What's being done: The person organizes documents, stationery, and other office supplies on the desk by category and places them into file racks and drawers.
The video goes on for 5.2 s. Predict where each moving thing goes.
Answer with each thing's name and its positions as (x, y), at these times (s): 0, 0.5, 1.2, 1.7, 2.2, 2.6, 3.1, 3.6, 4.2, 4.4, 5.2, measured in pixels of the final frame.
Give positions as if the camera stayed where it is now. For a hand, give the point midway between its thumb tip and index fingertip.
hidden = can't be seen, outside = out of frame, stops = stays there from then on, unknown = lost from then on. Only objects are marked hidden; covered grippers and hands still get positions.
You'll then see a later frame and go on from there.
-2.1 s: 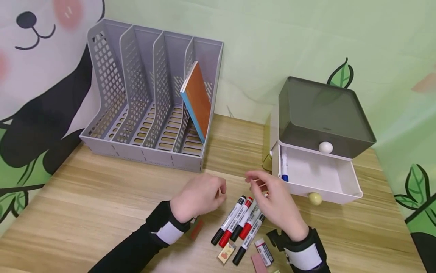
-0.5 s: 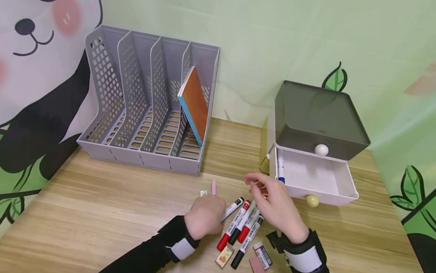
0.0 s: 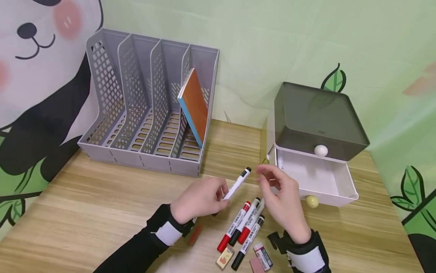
white marker with black cap: (232, 190) (246, 181) (255, 181) (259, 176) (272, 172) (295, 173) (306, 178) (305, 176) (298, 172) (295, 169) (301, 170)
left hand: (224, 195) (237, 188) (241, 194) (244, 194) (252, 187) (267, 181) (273, 183) stops
right hand: (253, 170) (252, 167) (260, 166) (258, 166) (267, 162) (286, 161) (294, 167) (297, 170) (293, 167) (289, 167) (289, 165)

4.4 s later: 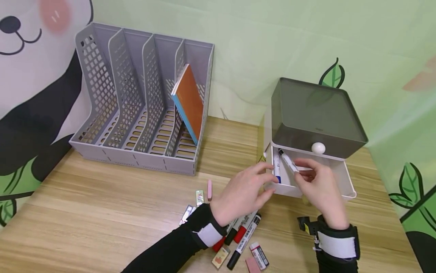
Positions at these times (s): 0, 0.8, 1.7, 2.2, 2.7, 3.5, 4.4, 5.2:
white marker with red cap: (221, 241) (221, 241) (221, 241) (231, 228) (229, 226) (226, 220) (229, 189) (249, 174)
left hand: (269, 182) (268, 182) (237, 192) (227, 220) (224, 224) (216, 223) (221, 196) (245, 185)
right hand: (286, 165) (286, 163) (267, 184) (251, 200) (248, 202) (247, 201) (247, 187) (254, 161)

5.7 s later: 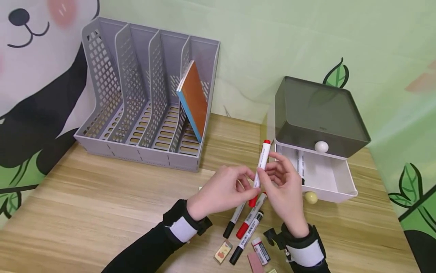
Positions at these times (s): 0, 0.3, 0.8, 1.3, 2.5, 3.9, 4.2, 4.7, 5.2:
white marker with red cap: (260, 173) (265, 171) (284, 173) (303, 173) (289, 161) stops
left hand: (253, 184) (253, 181) (255, 175) (274, 174) (275, 178) (240, 197) (237, 203) (234, 211) (230, 214)
right hand: (256, 160) (261, 159) (277, 159) (292, 165) (285, 161) (275, 172) (261, 173) stops

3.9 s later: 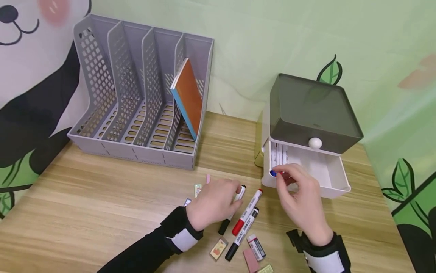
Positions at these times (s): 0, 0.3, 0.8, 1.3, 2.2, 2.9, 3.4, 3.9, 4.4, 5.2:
white marker with black cap: (232, 209) (233, 208) (233, 207) (234, 206) (239, 181) (257, 177) (263, 178) (292, 177) (307, 179) (303, 168)
left hand: (236, 194) (232, 200) (229, 208) (225, 212) (229, 191) (248, 186) (251, 185) (259, 173) (273, 170) unknown
right hand: (270, 169) (255, 171) (252, 170) (253, 171) (256, 165) (255, 163) (260, 161) (283, 156) (289, 160) (292, 159)

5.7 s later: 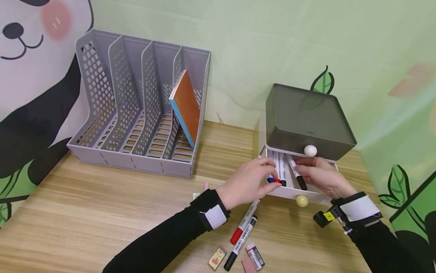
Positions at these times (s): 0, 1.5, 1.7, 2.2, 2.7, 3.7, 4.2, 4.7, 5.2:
white marker with black cap: (296, 171) (289, 163) stops
white marker with red cap: (245, 221) (245, 221) (245, 221) (248, 217) (248, 216) (240, 211) (237, 195) (244, 174) (255, 176)
left hand: (270, 180) (246, 186) (241, 196) (240, 215) (237, 219) (225, 214) (225, 201) (235, 185) (246, 186)
right hand: (284, 163) (277, 173) (267, 179) (260, 183) (260, 184) (258, 184) (258, 179) (260, 164) (256, 165)

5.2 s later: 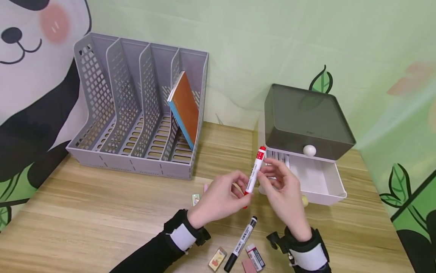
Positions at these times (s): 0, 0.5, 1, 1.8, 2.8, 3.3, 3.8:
white marker with red cap: (253, 177) (257, 178) (261, 178) (287, 181) (310, 178) (300, 174) (293, 172)
left hand: (246, 187) (250, 189) (250, 185) (257, 177) (270, 181) stops
right hand: (255, 166) (253, 168) (257, 165) (278, 166) (295, 168) (290, 166) (284, 169)

